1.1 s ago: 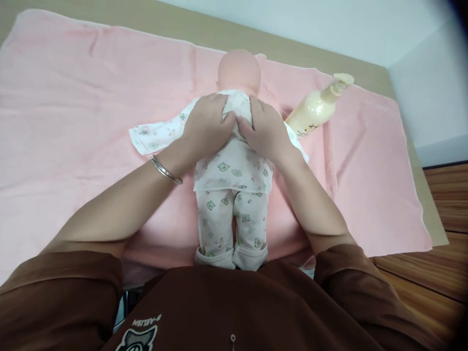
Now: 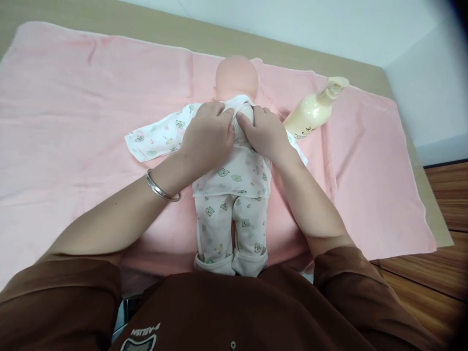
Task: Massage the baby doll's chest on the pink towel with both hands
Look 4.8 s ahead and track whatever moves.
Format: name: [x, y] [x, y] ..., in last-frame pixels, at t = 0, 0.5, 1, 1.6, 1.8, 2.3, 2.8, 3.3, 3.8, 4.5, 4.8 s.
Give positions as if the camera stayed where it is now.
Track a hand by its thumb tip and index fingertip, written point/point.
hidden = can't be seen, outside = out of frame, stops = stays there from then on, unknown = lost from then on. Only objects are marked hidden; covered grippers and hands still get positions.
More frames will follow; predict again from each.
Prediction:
left hand: [238, 122]/[237, 125] [233, 123]/[229, 131] [236, 110]/[225, 117] [230, 113]/[222, 111] [231, 112]/[223, 108] [230, 119]/[227, 122] [229, 110]/[223, 122] [223, 116]/[216, 126] [233, 127]/[234, 129] [228, 124]/[229, 131] [224, 114]/[222, 123]
right hand: [238, 112]/[247, 118] [239, 117]/[243, 122] [237, 123]/[240, 125] [234, 116]/[247, 117] [234, 116]/[247, 115] [235, 113]/[248, 115] [235, 129]/[241, 121] [235, 124]/[242, 119] [244, 109]/[247, 118] [240, 110]/[246, 117] [235, 123]/[240, 119]

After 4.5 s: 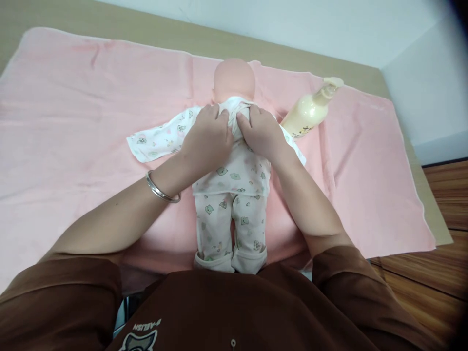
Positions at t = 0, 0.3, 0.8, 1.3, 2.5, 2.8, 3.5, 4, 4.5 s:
left hand: [227, 124]/[227, 131] [222, 115]/[221, 123] [222, 118]/[220, 108] [223, 116]/[221, 107] [217, 111]/[212, 124] [224, 108]/[218, 123] unknown
right hand: [239, 110]/[244, 118] [233, 123]/[238, 119] [233, 114]/[244, 118] [236, 112]/[245, 114] [233, 113]/[244, 119] [238, 123]/[238, 124] [234, 122]/[238, 121] [234, 125]/[244, 115] [237, 114]/[244, 110]

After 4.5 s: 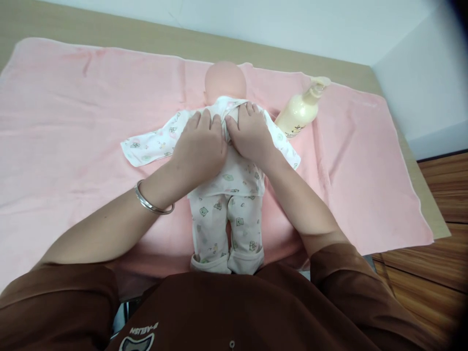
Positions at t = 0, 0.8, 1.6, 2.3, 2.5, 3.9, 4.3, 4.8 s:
left hand: [222, 135]/[223, 124] [228, 118]/[221, 114] [216, 123]/[214, 122] [216, 117]/[212, 128] [219, 124]/[216, 133] [215, 119]/[217, 123] [214, 119]/[213, 113] [214, 120]/[215, 116]
right hand: [229, 116]/[237, 112] [229, 119]/[237, 120] [227, 118]/[237, 126] [222, 128]/[230, 130] [227, 124]/[235, 127] [225, 129]/[230, 125] [226, 119]/[239, 119] [225, 118]/[238, 118]

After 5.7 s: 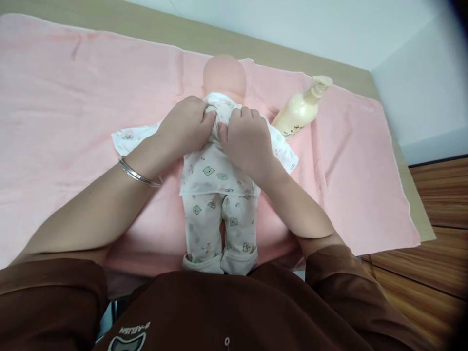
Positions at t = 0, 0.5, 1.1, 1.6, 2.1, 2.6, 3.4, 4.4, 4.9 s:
left hand: [209, 114]/[204, 123] [215, 122]/[215, 129] [224, 119]/[212, 132] [216, 115]/[209, 126] [219, 122]/[222, 132] [220, 107]/[218, 115] [222, 111]/[214, 110] [226, 110]/[215, 117] unknown
right hand: [221, 121]/[232, 123] [226, 110]/[235, 121] [226, 120]/[234, 119] [224, 118]/[236, 115] [232, 106]/[236, 122] [227, 126]/[230, 116] [227, 112]/[236, 121] [227, 112]/[236, 115] [228, 111]/[238, 115]

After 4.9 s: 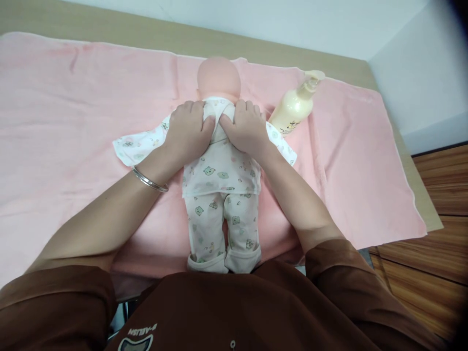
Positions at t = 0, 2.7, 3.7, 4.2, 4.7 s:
right hand: [223, 112]/[234, 115] [224, 127]/[228, 116] [236, 107]/[233, 85] [230, 116]/[225, 89] [226, 125]/[223, 100]

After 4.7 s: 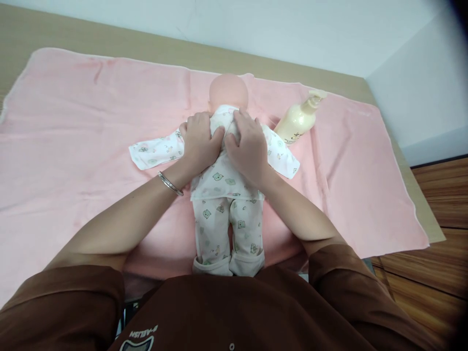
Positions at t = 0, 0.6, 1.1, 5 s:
left hand: [219, 129]/[218, 126] [214, 123]/[219, 121] [281, 92]/[297, 92] unknown
right hand: [236, 135]/[234, 112] [224, 146]/[226, 122] [354, 76]/[350, 43] unknown

